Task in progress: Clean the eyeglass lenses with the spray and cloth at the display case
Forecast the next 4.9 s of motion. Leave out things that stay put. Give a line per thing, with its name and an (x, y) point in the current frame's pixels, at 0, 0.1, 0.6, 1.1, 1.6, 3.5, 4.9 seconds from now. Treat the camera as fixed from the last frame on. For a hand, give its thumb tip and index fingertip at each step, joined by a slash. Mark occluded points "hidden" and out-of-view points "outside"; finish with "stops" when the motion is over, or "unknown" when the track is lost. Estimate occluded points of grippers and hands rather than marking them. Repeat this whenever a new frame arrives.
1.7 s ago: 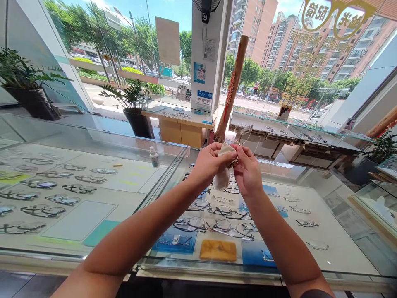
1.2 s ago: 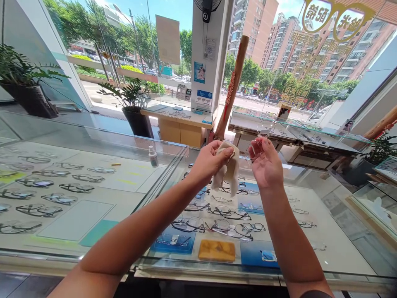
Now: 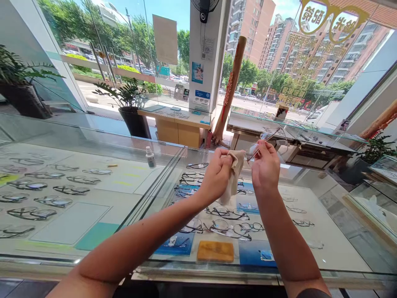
beige cleaning cloth: (232, 174) (231, 173) (227, 176) (224, 176) (182, 163) (173, 179) hidden
thin metal-framed eyeglasses: (268, 146) (261, 144) (242, 145) (242, 145) (256, 143) (250, 167) (237, 142)
left hand: (235, 154)/(233, 159) (233, 149)/(229, 155) (241, 157)/(230, 153) (236, 151)/(220, 147) (193, 146)/(192, 136) outside (229, 151)/(218, 134)
right hand: (260, 140)/(260, 143) (259, 139)/(258, 141) (245, 143)/(242, 147) (242, 145)/(240, 147) (261, 142)/(258, 147) (253, 168)/(251, 172) (257, 148)/(258, 141)

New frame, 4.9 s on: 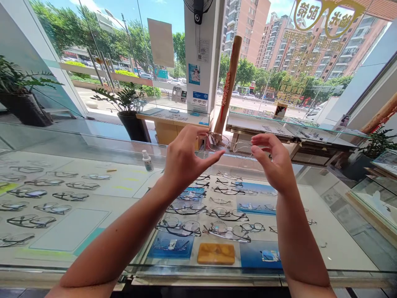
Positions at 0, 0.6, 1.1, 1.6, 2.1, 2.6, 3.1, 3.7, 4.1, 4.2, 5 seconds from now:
left hand: (223, 152)/(211, 135) (221, 144)/(203, 127) (221, 145)/(206, 129) (221, 146)/(208, 131) stops
right hand: (251, 148)/(252, 141) (238, 149)/(249, 136) (240, 149)/(249, 136) (240, 148)/(248, 138) (239, 149)/(245, 139) (238, 150)/(244, 141) (239, 149)/(246, 141) (239, 150)/(246, 140) (238, 150)/(247, 140) (239, 149)/(247, 139) (242, 148)/(248, 138)

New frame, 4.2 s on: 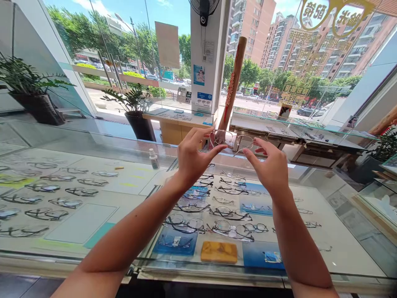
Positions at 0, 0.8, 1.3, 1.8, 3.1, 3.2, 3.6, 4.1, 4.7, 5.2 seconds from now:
left hand: (227, 147)/(215, 131) (225, 145)/(214, 130) (223, 144)/(213, 129) (223, 144)/(213, 129) (223, 144)/(214, 130) (223, 144)/(215, 130) (223, 145)/(210, 126) (221, 145)/(210, 125) (224, 146)/(211, 128) (226, 146)/(213, 128)
right hand: (244, 149)/(252, 139) (247, 148)/(253, 137) (249, 147)/(252, 136) (249, 147)/(253, 137) (249, 148)/(253, 136) (248, 148)/(253, 136) (257, 140)/(256, 131) (260, 140)/(259, 138) (263, 139)/(261, 139) (262, 138)/(259, 141)

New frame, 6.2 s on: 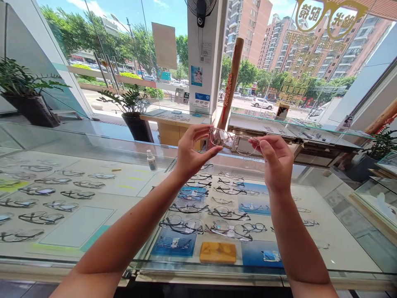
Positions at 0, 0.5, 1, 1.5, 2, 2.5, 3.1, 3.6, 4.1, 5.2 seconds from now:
thin metal-framed eyeglasses: (233, 142) (234, 142) (230, 147) (228, 149) (229, 150) (230, 153) (231, 155) (227, 146) (232, 156) (232, 199)
left hand: (223, 149)/(213, 128) (225, 150)/(214, 131) (228, 155)/(220, 136) (231, 159)/(226, 140) (230, 158)/(225, 139) (230, 160)/(223, 138) (230, 161)/(225, 139) (235, 154)/(232, 158) (237, 157)/(232, 160) (231, 198)/(230, 198)
right hand: (261, 141)/(259, 142) (260, 140)/(256, 143) (245, 151)/(244, 147) (239, 156)/(238, 159) (239, 156)/(238, 159) (237, 156)/(236, 159) (236, 158)/(234, 158) (235, 151)/(232, 151) (237, 162)/(231, 160) (260, 162)/(270, 178)

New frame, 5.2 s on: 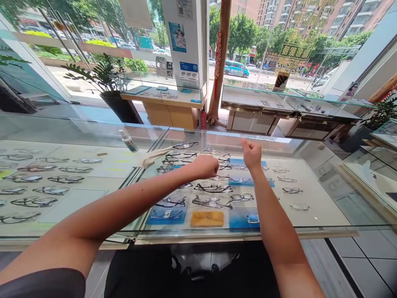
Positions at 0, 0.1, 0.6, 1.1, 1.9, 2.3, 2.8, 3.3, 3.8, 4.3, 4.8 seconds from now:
black-framed eyeglasses: (222, 166) (222, 166) (222, 166) (218, 163) (207, 119) (211, 117) (209, 120) (206, 115) (205, 115) (212, 127) (208, 122)
left hand: (213, 175)/(213, 175) (213, 175)/(213, 175) (214, 166)/(214, 166) (216, 162)/(215, 163) (176, 110)/(180, 117) (177, 111)/(181, 116) (186, 117)/(186, 120) (181, 116)/(181, 118) (185, 117)/(183, 120) (193, 128)/(191, 130) (186, 117)/(185, 121)
right hand: (240, 136)/(251, 153) (239, 136)/(251, 153) (238, 138)/(249, 155) (241, 139)/(251, 154) (194, 126)/(205, 139) (183, 123)/(192, 129) (190, 126)/(197, 131) (222, 118)/(223, 123) (211, 112)/(216, 117) (200, 117)/(217, 114) (215, 120)/(223, 102)

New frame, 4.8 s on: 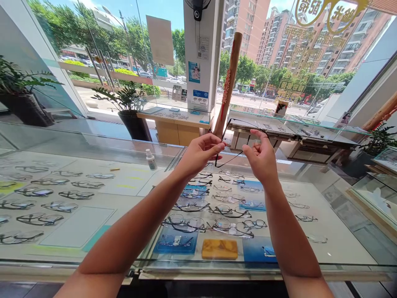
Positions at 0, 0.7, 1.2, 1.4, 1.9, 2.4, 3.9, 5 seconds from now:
black-framed eyeglasses: (226, 144) (222, 142) (231, 149) (232, 154) (251, 163) (250, 163) (236, 150) (252, 157)
small spray bottle: (151, 160) (151, 160) (151, 160) (151, 160) (149, 158) (162, 151) (213, 143) (163, 135)
left hand: (227, 145)/(221, 147) (222, 140)/(214, 143) (231, 151)/(228, 153) (214, 148)/(213, 142) (161, 159)/(148, 153) (170, 142)/(167, 150) (216, 131)/(215, 155) (172, 137)/(170, 137)
right hand: (245, 147)/(250, 132) (238, 150)/(238, 145) (224, 158)/(219, 152) (233, 162)/(229, 156) (247, 167)/(243, 168) (245, 163)/(240, 165) (233, 147)/(226, 155) (253, 148)/(246, 156)

